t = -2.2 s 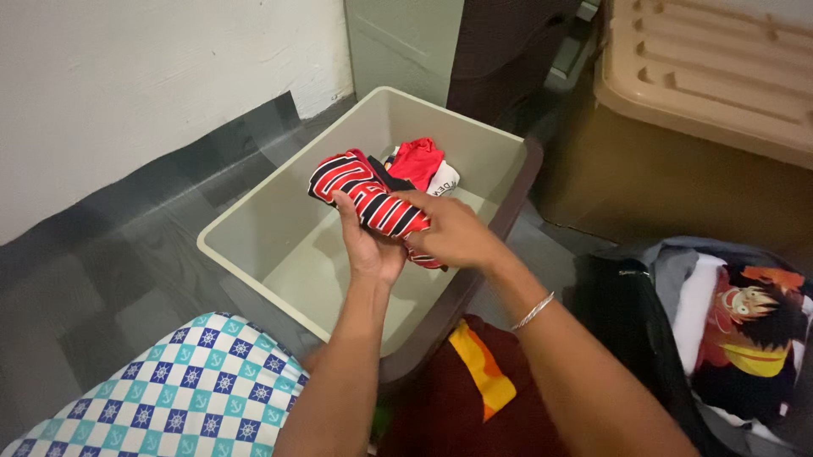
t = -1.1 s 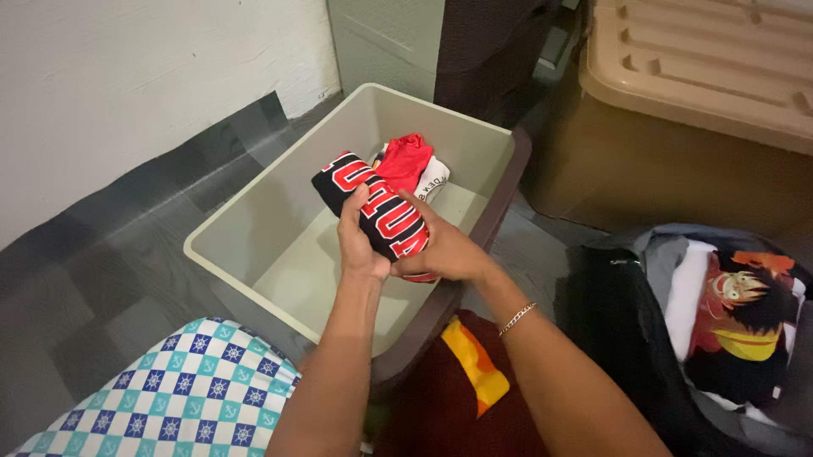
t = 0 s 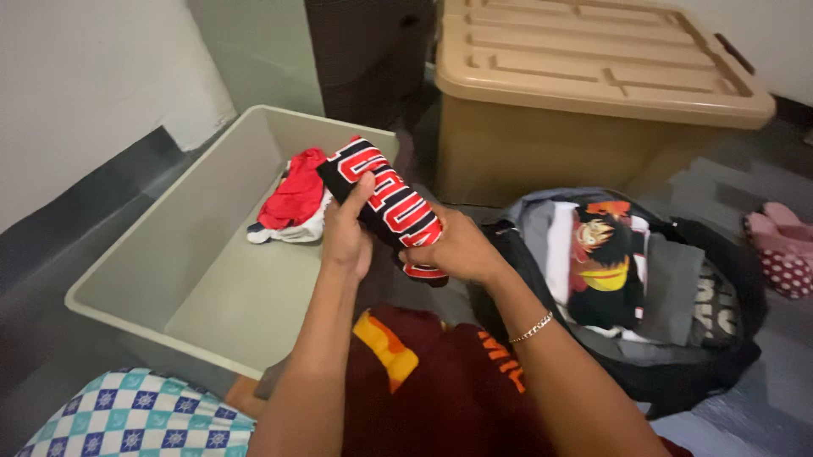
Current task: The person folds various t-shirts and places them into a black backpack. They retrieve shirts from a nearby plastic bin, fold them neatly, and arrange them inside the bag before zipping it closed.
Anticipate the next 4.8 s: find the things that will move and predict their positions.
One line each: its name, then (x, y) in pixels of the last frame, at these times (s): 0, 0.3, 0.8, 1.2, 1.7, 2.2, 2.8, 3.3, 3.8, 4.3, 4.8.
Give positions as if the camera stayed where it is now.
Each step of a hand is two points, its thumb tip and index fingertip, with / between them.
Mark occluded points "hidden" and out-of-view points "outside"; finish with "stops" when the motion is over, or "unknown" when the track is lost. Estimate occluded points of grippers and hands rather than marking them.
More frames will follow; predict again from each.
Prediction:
black jersey with red lettering: (385, 207) (456, 208) (549, 223) (597, 260) (612, 280) (617, 278) (597, 274) (596, 323) (592, 346) (641, 361) (659, 359)
left hand: (366, 179)/(370, 167) (446, 181)/(445, 168) (543, 198)/(533, 186) (594, 239)/(584, 225) (603, 334)/(571, 301) (567, 365)/(562, 351) (590, 377)/(583, 374) (598, 383)/(595, 380) (585, 389)/(588, 376) (650, 392)/(673, 350) (648, 385)/(668, 335)
right hand: (404, 260)/(407, 222) (468, 264)/(469, 226) (553, 279)/(560, 248) (598, 303)/(601, 278) (608, 321)/(614, 298) (610, 322)/(619, 301) (595, 326)/(607, 299) (625, 371)/(619, 334) (641, 388)/(609, 361) (656, 396)/(630, 359) (700, 370)/(694, 394)

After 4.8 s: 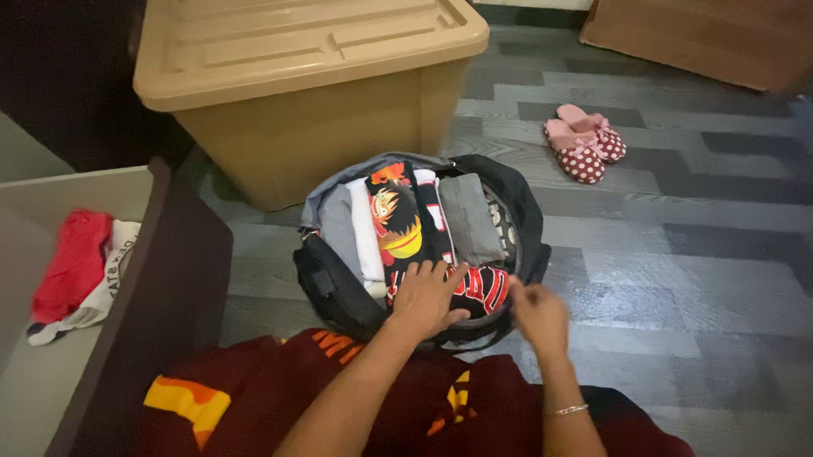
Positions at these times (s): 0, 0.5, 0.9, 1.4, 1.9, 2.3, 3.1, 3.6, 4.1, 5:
black jersey with red lettering: (467, 288) (465, 282) (463, 286) (459, 298) (460, 303) (457, 300) (435, 296) (444, 294) (443, 287) (501, 275)
left hand: (466, 315)/(467, 262) (479, 298)/(484, 259) (483, 304)/(483, 260) (477, 310)/(478, 268) (479, 311)/(482, 271) (446, 313)/(447, 291) (423, 330)/(416, 321) (429, 314)/(419, 313) (426, 321)/(424, 306) (272, 256)/(295, 232)
right hand: (511, 278)/(518, 300) (511, 285)/(507, 305) (514, 283)/(512, 300) (512, 287)/(512, 303) (516, 286)/(514, 301) (516, 279)/(513, 302) (442, 307)/(442, 276) (455, 307)/(444, 284) (454, 301)/(450, 282) (374, 227)/(360, 218)

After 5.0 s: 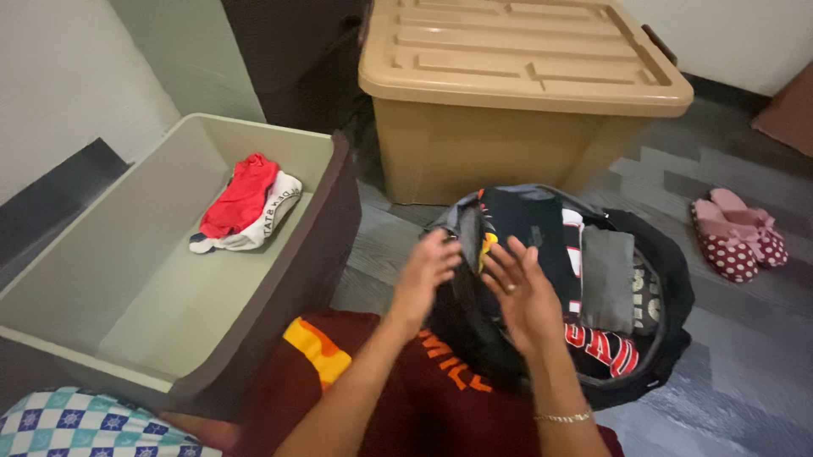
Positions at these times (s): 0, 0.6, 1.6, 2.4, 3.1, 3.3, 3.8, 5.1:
red Cavalry jersey: (240, 196) (240, 196) (240, 196) (238, 194) (216, 197) (211, 193) (222, 199) (158, 201)
left hand: (432, 245)/(445, 231) (281, 203)/(319, 193) (236, 201)/(232, 203) (253, 198)/(246, 199) (197, 178)/(202, 188) (191, 172)/(204, 178) (168, 180)/(197, 171) (93, 213)/(155, 181)
right hand: (535, 252)/(509, 239) (418, 197)/(381, 194) (279, 179)/(273, 172) (272, 196)/(265, 179) (273, 202)/(264, 182) (273, 196)/(267, 185) (259, 172)/(249, 187) (153, 232)/(152, 214)

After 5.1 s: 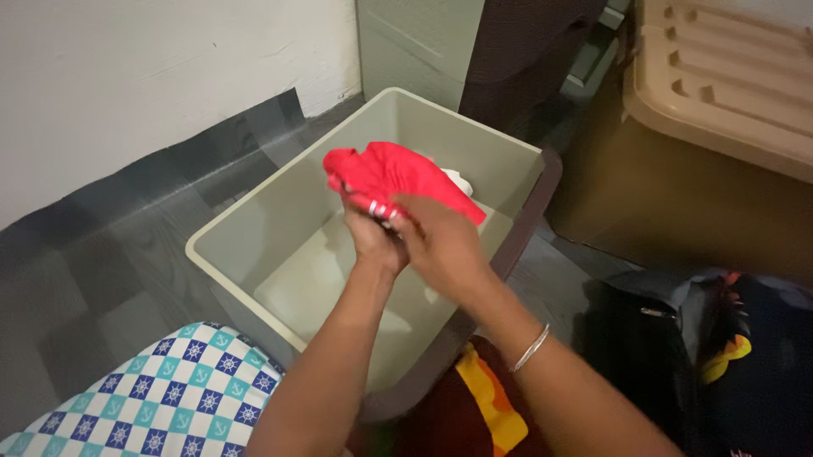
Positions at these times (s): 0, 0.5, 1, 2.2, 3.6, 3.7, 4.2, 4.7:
red Cavalry jersey: (401, 185) (392, 189) (387, 190) (507, 230) outside outside outside outside
left hand: (335, 179)/(390, 157) (391, 170)/(403, 164) (389, 176)/(400, 171) (507, 192)/(516, 193) outside outside (781, 374)/(757, 360) (679, 404)/(708, 390)
right hand: (398, 223)/(399, 202) (422, 188)/(428, 164) (424, 242)/(414, 173) (502, 277)/(545, 214) outside/(809, 374) outside outside outside

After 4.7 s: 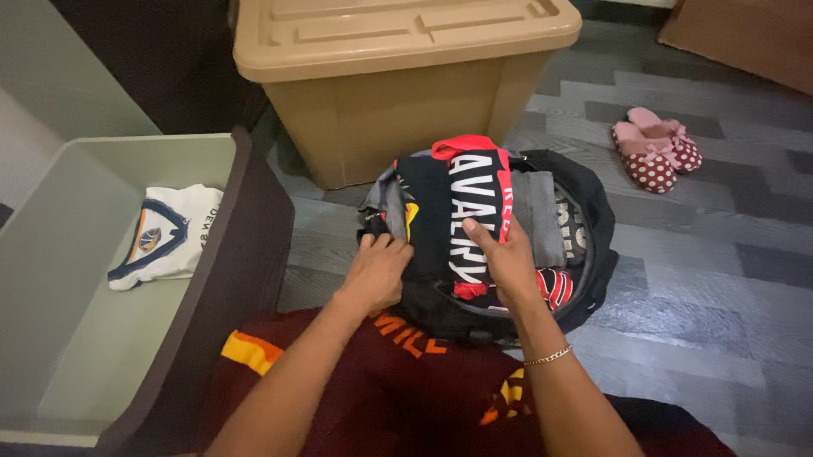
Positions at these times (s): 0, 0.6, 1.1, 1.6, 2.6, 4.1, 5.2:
red Cavalry jersey: (475, 213) (437, 199) (404, 230) (403, 234) (407, 238) (398, 247) (409, 262)
left hand: (394, 277)/(408, 254) (387, 293)/(410, 278) (392, 289)/(409, 276) (412, 297)/(412, 282) (420, 297)/(429, 281) (387, 280)/(388, 263) (390, 272)/(388, 261)
right hand: (466, 223)/(472, 210) (424, 214)/(438, 204) (414, 268)/(422, 245) (412, 270)/(424, 258) (422, 276)/(432, 267) (389, 239)/(391, 228) (395, 246)/(384, 237)

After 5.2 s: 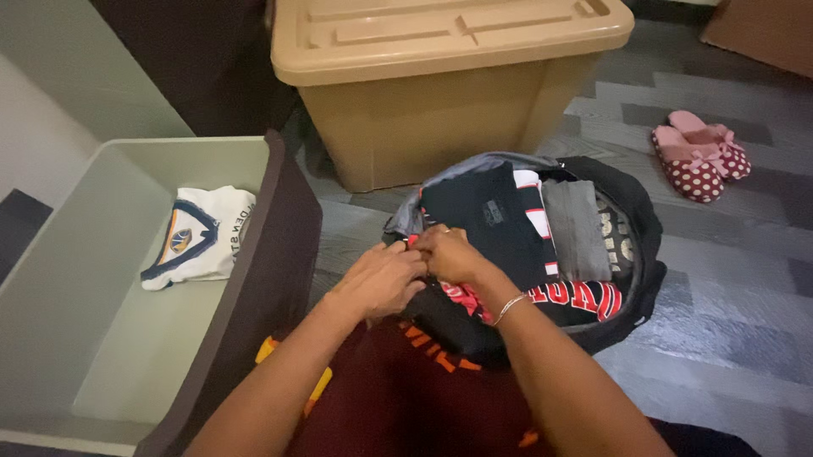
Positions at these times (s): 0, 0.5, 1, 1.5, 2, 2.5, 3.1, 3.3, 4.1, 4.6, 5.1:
red Cavalry jersey: (438, 277) (441, 256) (418, 246) (449, 285) hidden hidden hidden hidden hidden hidden hidden
left hand: (422, 289)/(420, 277) (426, 288)/(427, 274) (431, 281)/(430, 272) (435, 283)/(433, 271) (440, 271)/(432, 268) (454, 260)/(434, 263) (455, 253)/(427, 269) (451, 258)/(434, 259) (299, 223)/(298, 209) (209, 240)/(196, 230) (244, 274)/(215, 246)
right hand: (424, 260)/(413, 250) (443, 275)/(452, 253) (433, 269)/(426, 270) (462, 312)/(465, 295) (457, 298)/(457, 297) (459, 294)/(462, 301) (458, 297)/(461, 303) (458, 296)/(460, 297) (369, 239)/(374, 229) (201, 235)/(199, 227) (214, 239)/(206, 230)

